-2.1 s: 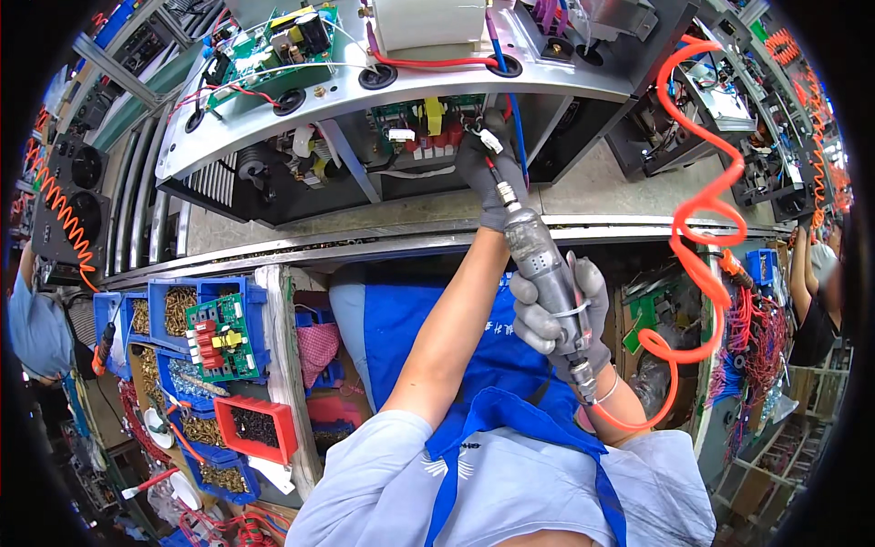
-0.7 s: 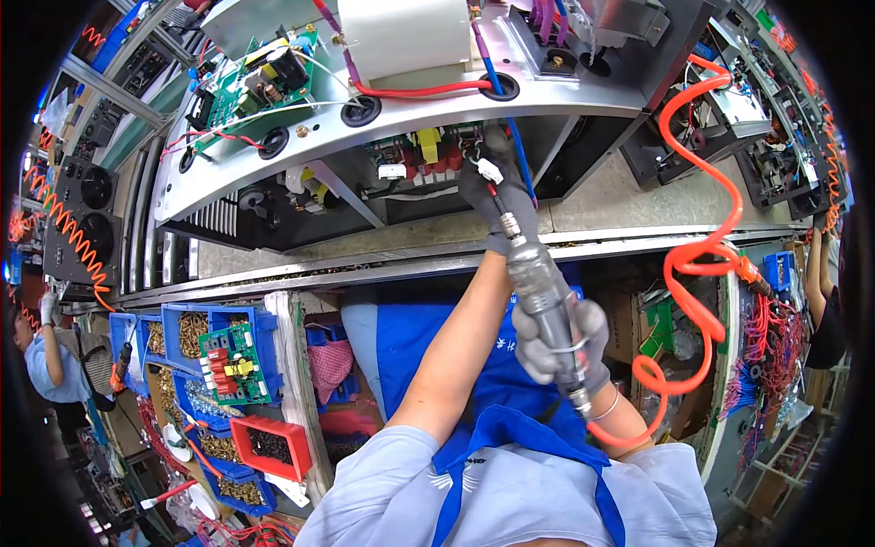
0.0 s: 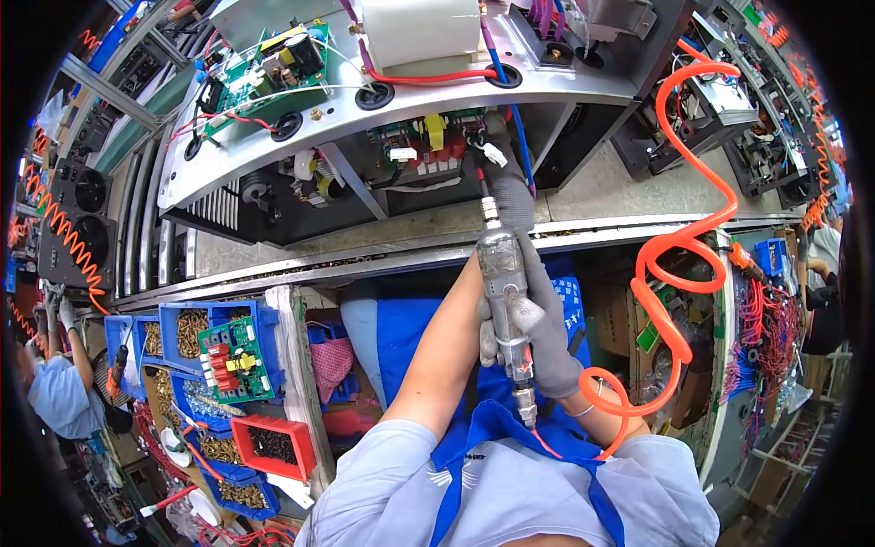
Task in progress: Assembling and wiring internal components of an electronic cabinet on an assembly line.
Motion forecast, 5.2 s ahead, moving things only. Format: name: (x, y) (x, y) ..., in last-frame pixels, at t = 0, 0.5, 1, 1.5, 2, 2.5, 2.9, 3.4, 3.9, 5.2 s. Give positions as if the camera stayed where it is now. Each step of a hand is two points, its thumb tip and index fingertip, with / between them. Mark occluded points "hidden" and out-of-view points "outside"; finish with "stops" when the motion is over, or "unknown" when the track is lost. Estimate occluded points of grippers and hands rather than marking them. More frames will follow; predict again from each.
pneumatic screwdriver with orange hose: (505, 287) (573, 341) (581, 350) (598, 356) (627, 372) (639, 361) (659, 345) (608, 358) (547, 334) (660, 338)
blue cable with purple terminal: (524, 148) (524, 148) (524, 148) (524, 148) (496, 137) (495, 182) (529, 149) (509, 125) (515, 111) (492, 117)
brass screw: hidden hidden (457, 200) (459, 216) (476, 174) (524, 128) (561, 117) (485, 178) hidden hidden
left hand: (475, 147)/(482, 141) (465, 209)/(474, 202) (435, 202)/(446, 198) (453, 207)/(466, 209) (471, 166)/(498, 191) (477, 239)/(458, 185) (536, 225)/(533, 188) (483, 134)/(498, 155) (487, 120)/(497, 135) (490, 176)/(495, 176)
right hand: (517, 303)/(515, 239) (572, 325)/(551, 260) (574, 354)/(552, 288) (600, 350)/(556, 290) (640, 380)/(579, 285) (688, 381)/(608, 278) (695, 371)/(629, 268) (629, 360)/(577, 285) (591, 267)/(531, 261) (638, 328)/(610, 261)

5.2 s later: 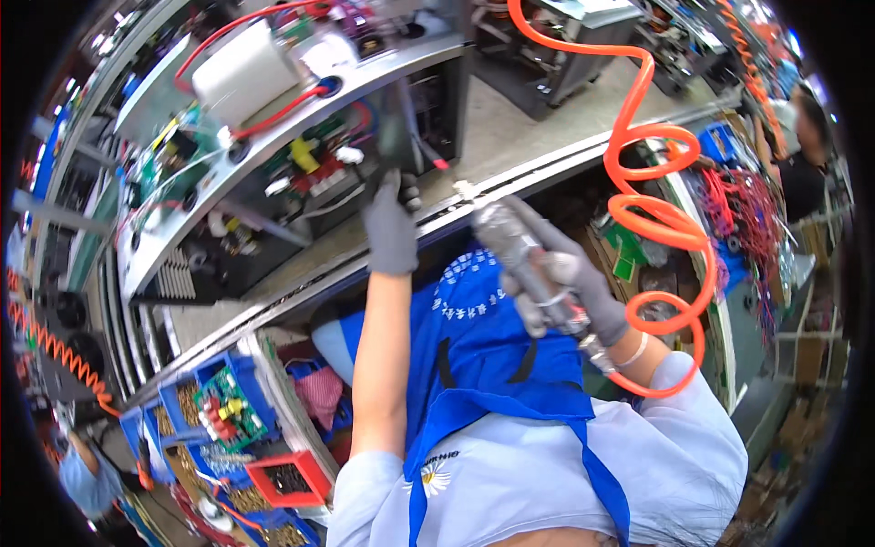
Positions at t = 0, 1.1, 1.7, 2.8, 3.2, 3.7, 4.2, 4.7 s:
pneumatic screwdriver with orange hose: (522, 260) (594, 194) hidden hidden hidden (633, 164) stops
metal cabinet with red wiring: (273, 150) (273, 150) (278, 150) (158, 250) (119, 234) (92, 275) stops
metal cabinet with green circuit boards: (554, 48) (554, 48) (554, 48) (554, 48) (554, 48) (554, 48) outside (478, 8)
left hand: (389, 173)/(396, 171) (278, 275)/(294, 258) (167, 439)/(133, 442) (212, 237)/(136, 185) (93, 214)/(67, 194) (244, 113)/(211, 79) (585, 63)/(567, 63) (551, 63)/(527, 69)
right hand: (550, 260)/(512, 207) (601, 174)/(586, 173) (441, 139)/(447, 92) (299, 208)/(292, 157) (342, 137)/(344, 96) (603, 83)/(606, 75) outside/(619, 6) outside/(598, 6)

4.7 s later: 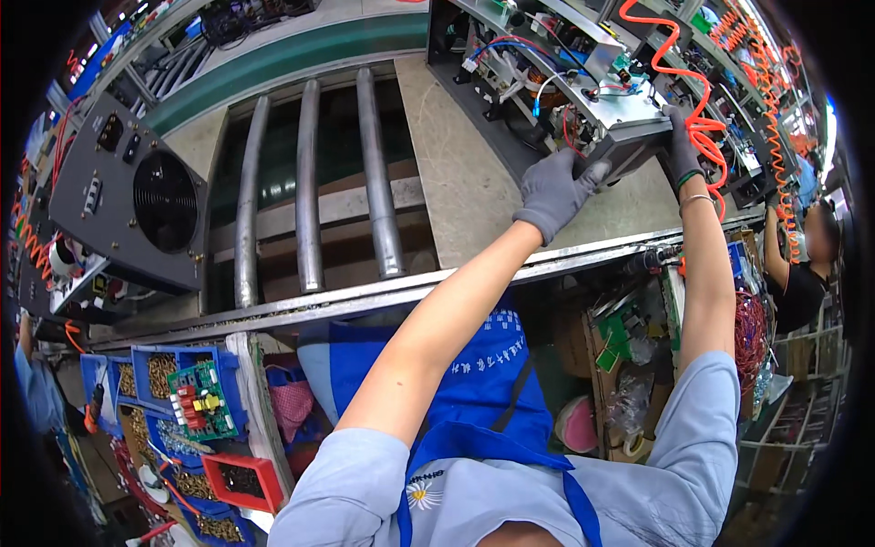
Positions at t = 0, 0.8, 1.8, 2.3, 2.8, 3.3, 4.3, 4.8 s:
metal cabinet with green circuit boards: (554, 89) (433, 107) (400, 104) (346, 119) (360, 109) (368, 67) outside (351, 102)
grey wire with yellow-green end: hidden hidden (451, 49) (451, 49) (395, 39) (413, 30) (490, 55) (453, 181)
left hand: (605, 168)/(579, 163) (259, 143)/(267, 136) (239, 221)/(233, 201) (195, 243)/(146, 240) (310, 61)/(322, 24) outside (399, 128)/(411, 113) (459, 306)/(427, 277)
right hand: (668, 107)/(658, 112) (347, 294)/(363, 205) (662, 50)/(642, 54) (520, 110)/(513, 94) (506, 104)/(511, 86) (518, 139)/(525, 109) (554, 166)/(543, 152) (481, 23)/(472, 22)

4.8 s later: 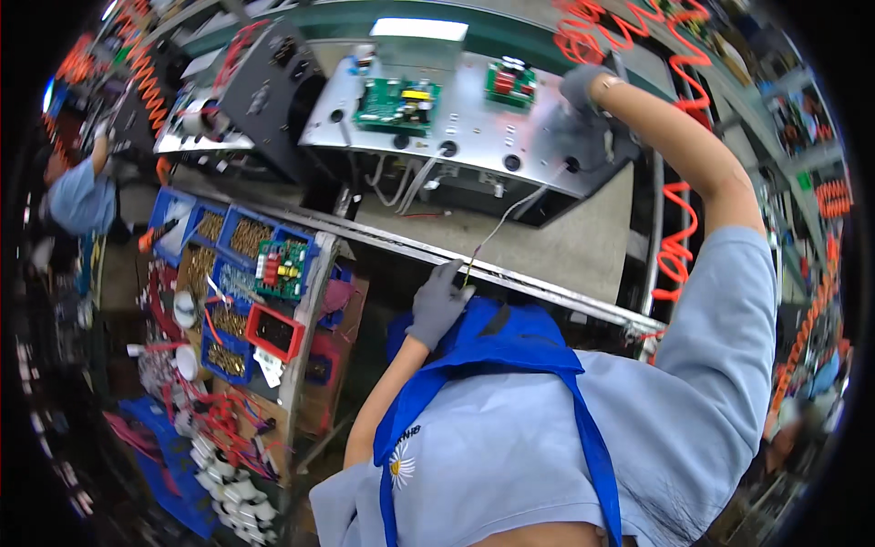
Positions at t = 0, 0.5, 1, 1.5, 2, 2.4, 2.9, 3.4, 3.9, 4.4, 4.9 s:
white cylindrical capacitor: hidden hidden hidden (271, 513) (257, 512) (241, 389) (526, 172) (475, 112) (509, 119) (470, 119) (470, 119)
left hand: (470, 292)/(460, 265) (397, 446)/(403, 447) (302, 506)/(310, 519) (245, 483)/(251, 504) (231, 495)/(231, 506) (247, 425)/(195, 398) (415, 332)/(365, 281) (356, 326)/(336, 308) (252, 327)/(240, 320) (211, 318)/(207, 313) (212, 272)/(206, 265)
right hand: (584, 107)/(579, 100) (551, 59)/(544, 53) outside (281, 238)/(254, 211) (254, 328)/(223, 300) (274, 434)/(213, 397) (502, 210)/(553, 158) (473, 142)/(484, 92) (507, 142)/(508, 93) (441, 161)/(451, 109) (403, 305)/(414, 269)

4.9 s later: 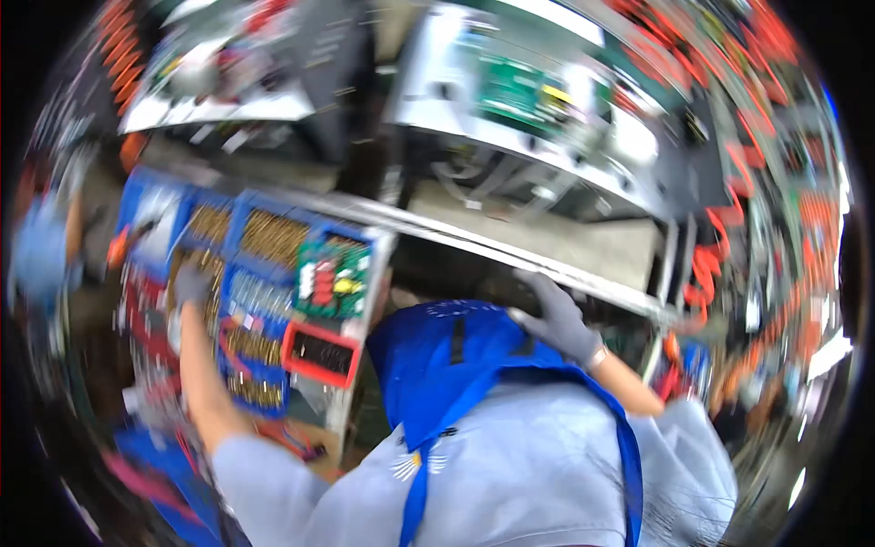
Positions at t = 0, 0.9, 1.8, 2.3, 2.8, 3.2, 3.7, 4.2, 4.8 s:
pneumatic screwdriver with orange hose: hidden (633, 323) (782, 271) (785, 271) (758, 161) (724, 115) (715, 105) (697, 89) (767, 192)
white cylindrical capacitor: (629, 139) (629, 139) (629, 139) (629, 139) (629, 139) (604, 135) (607, 138) (611, 136) (615, 135)
left hand: (213, 270)/(202, 261) (118, 333)/(115, 337) (676, 240)/(667, 231) (675, 216)/(673, 220) (649, 176)/(647, 105) (588, 160)/(607, 104) (594, 165)/(607, 105) (593, 159)/(608, 104) (583, 186)/(584, 174)
right hand: (515, 314)/(521, 274) (633, 315)/(645, 305) (799, 286)/(801, 264) (783, 275)/(806, 237) (740, 140)/(747, 120) (696, 109)/(709, 87) (711, 98)/(714, 80) (690, 84)/(686, 71) (802, 235)/(766, 127)

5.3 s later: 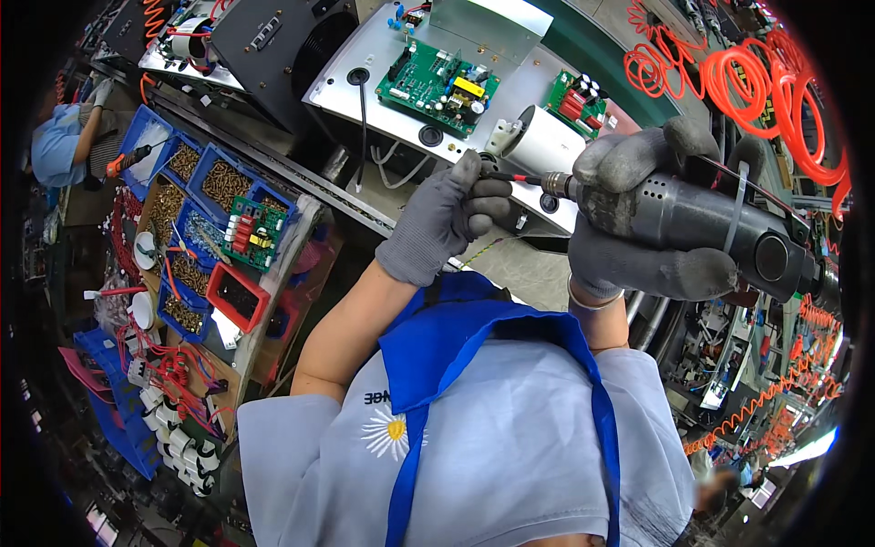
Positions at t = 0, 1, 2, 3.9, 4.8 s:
pneumatic screwdriver with orange hose: (684, 219) (602, 89) (584, 51) (492, 342) hidden
small metal bracket plate: hidden hidden hidden (228, 313) (169, 369)
left hand: (461, 153)/(490, 168) (450, 168)/(484, 192) (436, 188)/(465, 201) (243, 317)/(226, 322) (165, 380)/(158, 363)
right hand: (702, 206)/(647, 105) (570, 86)/(553, 38) (552, 56)/(534, 35) (385, 325)/(397, 298) (161, 359)/(169, 360)

